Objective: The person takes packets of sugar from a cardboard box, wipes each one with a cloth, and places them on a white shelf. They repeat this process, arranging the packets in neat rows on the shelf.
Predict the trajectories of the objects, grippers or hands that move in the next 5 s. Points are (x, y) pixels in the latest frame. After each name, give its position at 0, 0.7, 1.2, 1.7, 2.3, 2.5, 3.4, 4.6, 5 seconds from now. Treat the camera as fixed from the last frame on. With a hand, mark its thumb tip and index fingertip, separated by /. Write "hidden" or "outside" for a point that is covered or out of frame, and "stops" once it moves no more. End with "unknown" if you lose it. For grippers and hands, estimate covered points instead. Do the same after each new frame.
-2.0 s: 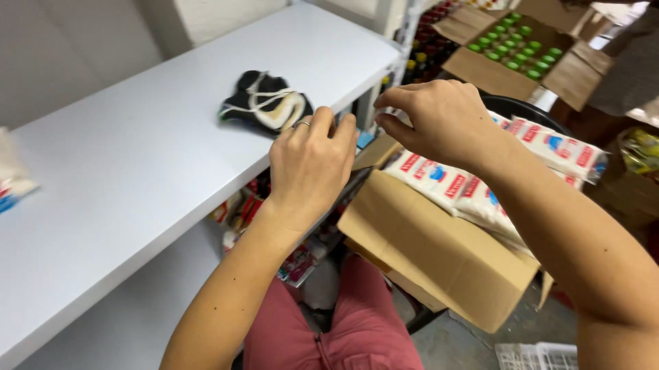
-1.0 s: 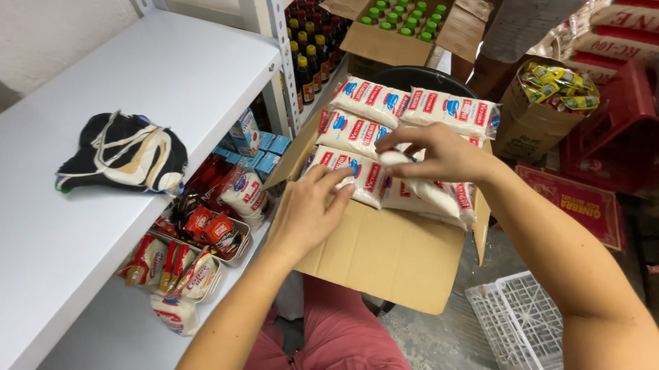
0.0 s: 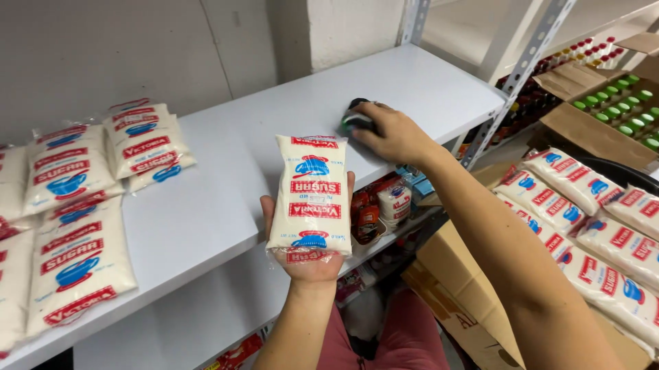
dark patterned cloth: (357, 118) (319, 136) (329, 236) (392, 182) (404, 142) (329, 197) (301, 225) (327, 120) (327, 120)
Victoria sugar packet: (311, 197) (323, 194) (276, 169) (356, 154) (347, 184) (336, 167) (312, 156) (338, 152) (387, 158)
left hand: (260, 197)/(302, 156) (285, 179)/(324, 154) (232, 165)/(275, 129) (360, 166)/(338, 108) (288, 165)/(336, 143) (287, 169)/(332, 142) (263, 154)/(306, 127) (274, 142)/(298, 119) (319, 157)/(322, 135)
right hand: (353, 142)/(349, 114) (322, 153)/(313, 112) (371, 252)/(348, 215) (401, 147)/(363, 146) (437, 119)/(390, 102) (353, 228)/(349, 172) (316, 268)/(290, 225) (350, 185)/(344, 136) (430, 136)/(408, 118)

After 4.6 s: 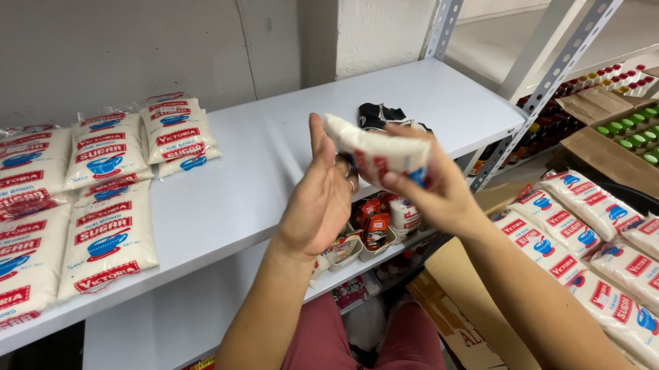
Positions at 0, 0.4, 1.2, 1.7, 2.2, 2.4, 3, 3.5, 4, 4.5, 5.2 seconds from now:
Victoria sugar packet: (379, 154) (422, 165) (378, 158) (309, 165) (287, 166) (280, 168) (279, 169) (271, 155) (267, 167) (197, 215) (190, 210)
left hand: (317, 140)/(337, 120) (355, 158)/(356, 138) (347, 192)/(341, 160) (291, 192)/(264, 152) (271, 185)/(255, 160) (246, 178)/(224, 158) (253, 182)/(245, 165) (270, 208)/(281, 179) (180, 193)/(169, 172) (117, 210)/(106, 191) (96, 219)/(87, 190)
right hand: (383, 188)/(382, 140) (465, 148)/(442, 128) (381, 134)/(384, 129) (296, 142)/(296, 134) (278, 146)/(282, 125) (279, 97)/(285, 84) (281, 154)/(289, 119) (283, 138)/(281, 106) (261, 171)/(269, 138) (191, 228)/(186, 180) (158, 190)/(162, 158)

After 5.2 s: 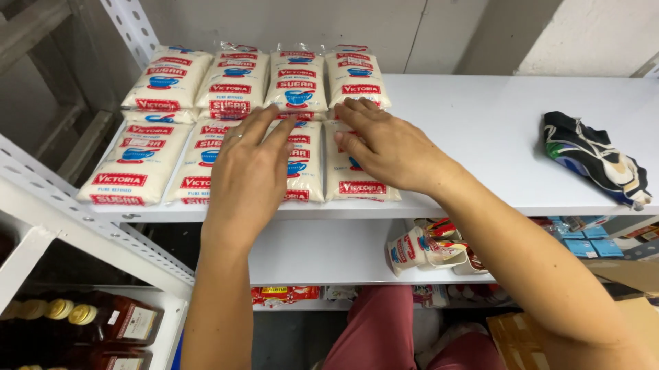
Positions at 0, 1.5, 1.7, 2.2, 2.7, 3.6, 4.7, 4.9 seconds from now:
left hand: (286, 143)/(287, 115) (307, 160)/(296, 126) (307, 160)/(296, 126) (308, 159)/(298, 126) (310, 157)/(299, 122) (229, 146)/(227, 122) (448, 169)/(462, 132) (540, 195)/(563, 164)
right hand: (338, 136)/(341, 107) (330, 159)/(335, 125) (331, 159)/(336, 125) (329, 159)/(333, 125) (330, 159)/(334, 125) (330, 154)/(334, 121) (511, 132)/(509, 99) (556, 147)/(567, 110)

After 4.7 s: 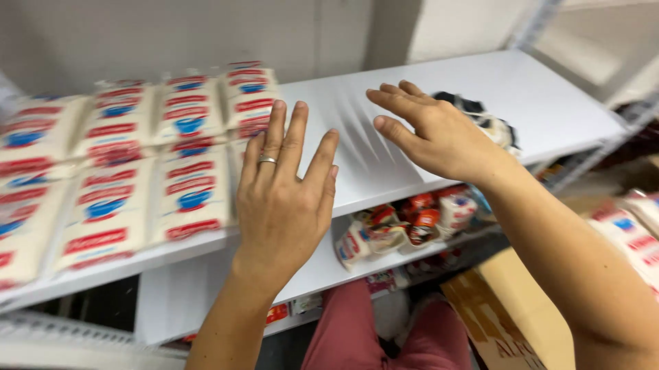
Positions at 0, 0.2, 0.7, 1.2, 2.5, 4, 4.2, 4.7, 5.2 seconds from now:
dark patterned cloth: (482, 121) (482, 121) (461, 126) outside outside (540, 260) (571, 259) (487, 267) (532, 182)
Victoria sugar packet: hidden hidden (608, 267) (608, 267) (626, 265) (491, 229) (514, 215) (500, 203) (485, 225)
left hand: (331, 169)/(331, 132) (417, 171)/(426, 140) (486, 210)/(502, 189) (592, 260)/(601, 243) (635, 257)/(622, 228) (476, 198)/(493, 197) (485, 184)/(480, 174) (413, 192)/(478, 188) (448, 226)/(469, 192)
right hand: (380, 121)/(375, 90) (430, 122)/(432, 88) (436, 153)/(454, 118) outside outside (561, 244)/(532, 215) (560, 243)/(549, 216) (469, 285)/(496, 267) (494, 204)/(524, 165)

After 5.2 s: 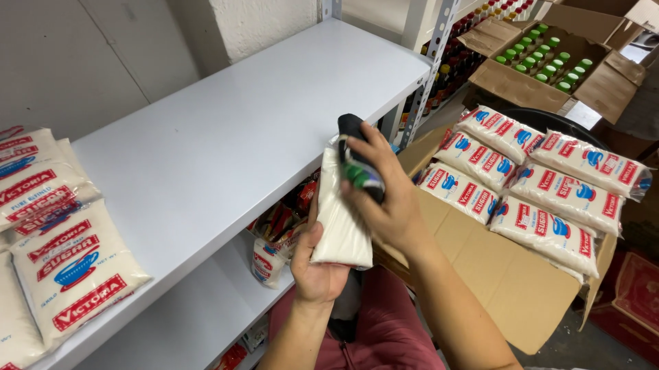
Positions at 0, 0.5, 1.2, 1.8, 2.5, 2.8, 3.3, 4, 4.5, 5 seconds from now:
dark patterned cloth: (358, 159) (486, 196) stops
Victoria sugar packet: (343, 211) (355, 209) (370, 204) (307, 208) (303, 210) (241, 167) (254, 154) (258, 205) (78, 223) (76, 239)
left hand: (314, 225)/(328, 180) (321, 225)/(346, 187) (332, 179)/(337, 172) (287, 172)/(291, 153) (275, 225)/(273, 197) (237, 190)/(235, 169) (244, 194)/(259, 171) (203, 154)/(212, 164) (46, 154)/(28, 161) (80, 171)/(61, 166)
right hand: (343, 188)/(351, 144) (428, 182)/(439, 143) (420, 192)/(366, 176) (355, 228)/(345, 201) (256, 181)/(218, 149) (254, 140)/(257, 120) (261, 115)/(267, 99) (308, 166)/(290, 143) (146, 205)/(143, 185) (130, 228)/(131, 213)

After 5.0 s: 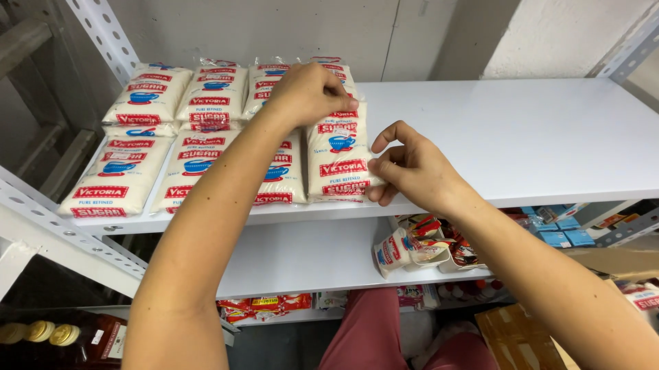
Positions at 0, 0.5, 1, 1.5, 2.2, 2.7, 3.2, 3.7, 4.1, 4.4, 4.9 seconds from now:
Victoria sugar packet: (338, 149) (345, 160) (344, 162) (339, 165) (339, 165) hidden hidden hidden hidden hidden hidden
left hand: (355, 107)/(343, 98) (351, 86)/(339, 86) (373, 147)/(353, 111) (355, 95)/(344, 60) (645, 258)/outside outside outside/(638, 299) outside (656, 307)/(655, 299) outside/(645, 298) outside
right hand: (374, 162)/(376, 153) (409, 168)/(412, 157) (414, 180)/(415, 164) (425, 186)/(429, 170) (621, 260)/(634, 257) outside outside outside outside outside outside

